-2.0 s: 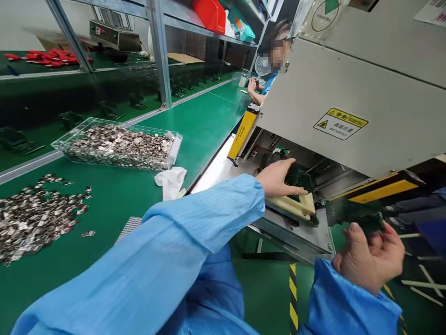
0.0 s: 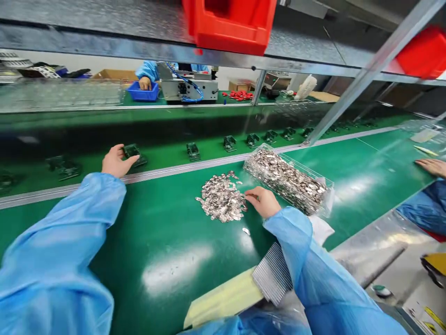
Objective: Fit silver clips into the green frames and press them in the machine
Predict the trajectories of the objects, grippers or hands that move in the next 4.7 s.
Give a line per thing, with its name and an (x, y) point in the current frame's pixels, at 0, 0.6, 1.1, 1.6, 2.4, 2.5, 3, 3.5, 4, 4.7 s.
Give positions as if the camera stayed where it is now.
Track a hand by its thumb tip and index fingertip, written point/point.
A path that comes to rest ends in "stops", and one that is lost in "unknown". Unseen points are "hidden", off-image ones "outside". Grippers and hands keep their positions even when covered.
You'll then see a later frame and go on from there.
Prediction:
green plastic frame: (63, 167) (63, 167) (144, 176) (257, 244) (265, 265) (266, 266) (262, 267) (269, 282) (289, 256) (290, 262)
small silver clip: hidden (240, 193) (237, 219) (275, 263) hidden hidden hidden hidden hidden hidden
right hand: (249, 198)/(245, 198) (236, 192)/(239, 190) (238, 216)/(240, 220) (279, 262)/(276, 266) (271, 269)/(271, 278) (270, 268)/(272, 278) (270, 270)/(267, 275) (277, 282)/(277, 291) (305, 303)/(289, 300) (318, 306)/(311, 306)

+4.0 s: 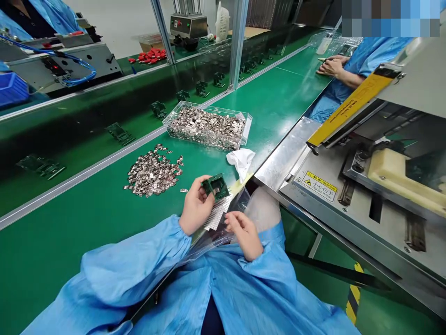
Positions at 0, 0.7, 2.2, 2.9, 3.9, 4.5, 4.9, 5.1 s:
green plastic frame: (427, 172) (427, 172) outside (291, 201) (18, 176) (43, 170) stops
green plastic frame: (215, 188) (222, 192) outside (419, 188) stops
left hand: (219, 193)/(212, 181) (220, 196)/(217, 182) outside (300, 213)/(298, 192) (25, 168)/outside outside outside outside
right hand: (230, 213)/(227, 218) (237, 209)/(233, 212) outside outside (219, 176)/(223, 172) unknown

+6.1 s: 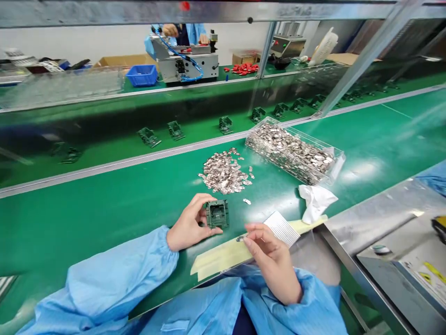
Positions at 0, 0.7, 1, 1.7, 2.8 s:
green plastic frame: (217, 215) (249, 239) (252, 243) (287, 267) (294, 225)
left hand: (221, 230)/(218, 203) (245, 243)/(248, 227) (249, 245)/(250, 228) (281, 270)/(289, 250) (296, 231)/(291, 213)
right hand: (247, 238)/(246, 244) (256, 241)/(255, 246) (258, 244)/(259, 246) (297, 270)/(296, 274) (311, 255)/(305, 254)

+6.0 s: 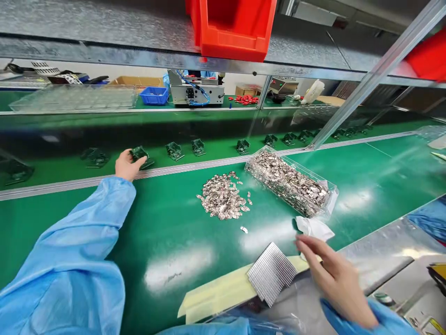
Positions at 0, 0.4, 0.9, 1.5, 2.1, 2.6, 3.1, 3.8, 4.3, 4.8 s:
green plastic frame: (95, 157) (95, 157) (133, 174) (193, 201) (271, 278) (272, 280) (270, 280) (288, 303) (294, 262) (294, 263)
right hand: (302, 246)/(297, 242) (232, 188)/(232, 192) unknown

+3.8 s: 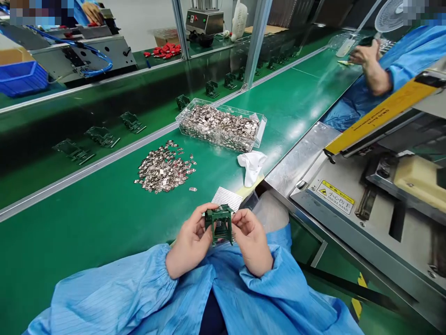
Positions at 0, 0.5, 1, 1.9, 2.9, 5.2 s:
green plastic frame: hidden outside outside outside outside (18, 161)
green plastic frame: (220, 224) (229, 192) (230, 192) (227, 195) (280, 212) hidden
left hand: (219, 224)/(216, 207) (232, 193)/(224, 179) (229, 194)/(225, 181) (224, 198)/(224, 183) (267, 215)/(273, 195) (27, 160)/outside
right hand: (229, 222)/(237, 223) (233, 213)/(230, 221) (236, 215)/(231, 222) (235, 199)/(232, 200) (271, 228)/(285, 198) unknown

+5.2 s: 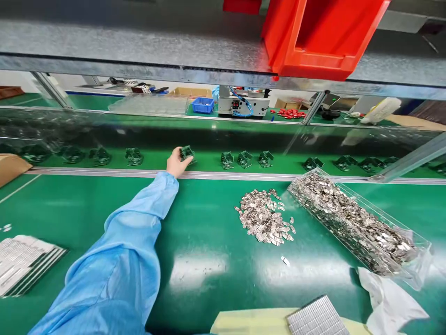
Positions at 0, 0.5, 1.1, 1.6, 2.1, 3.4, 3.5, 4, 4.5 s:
green plastic frame: (134, 156) (134, 156) (134, 153) (246, 228) outside outside outside outside outside
small silver clip: hidden hidden hidden (318, 275) outside hidden hidden hidden hidden
left hand: (194, 158)/(186, 147) (144, 166)/(110, 153) (153, 167)/(130, 155) (251, 248)/(244, 218) outside/(326, 312) outside/(329, 334) outside/(328, 322) outside/(351, 312) outside/(348, 309)

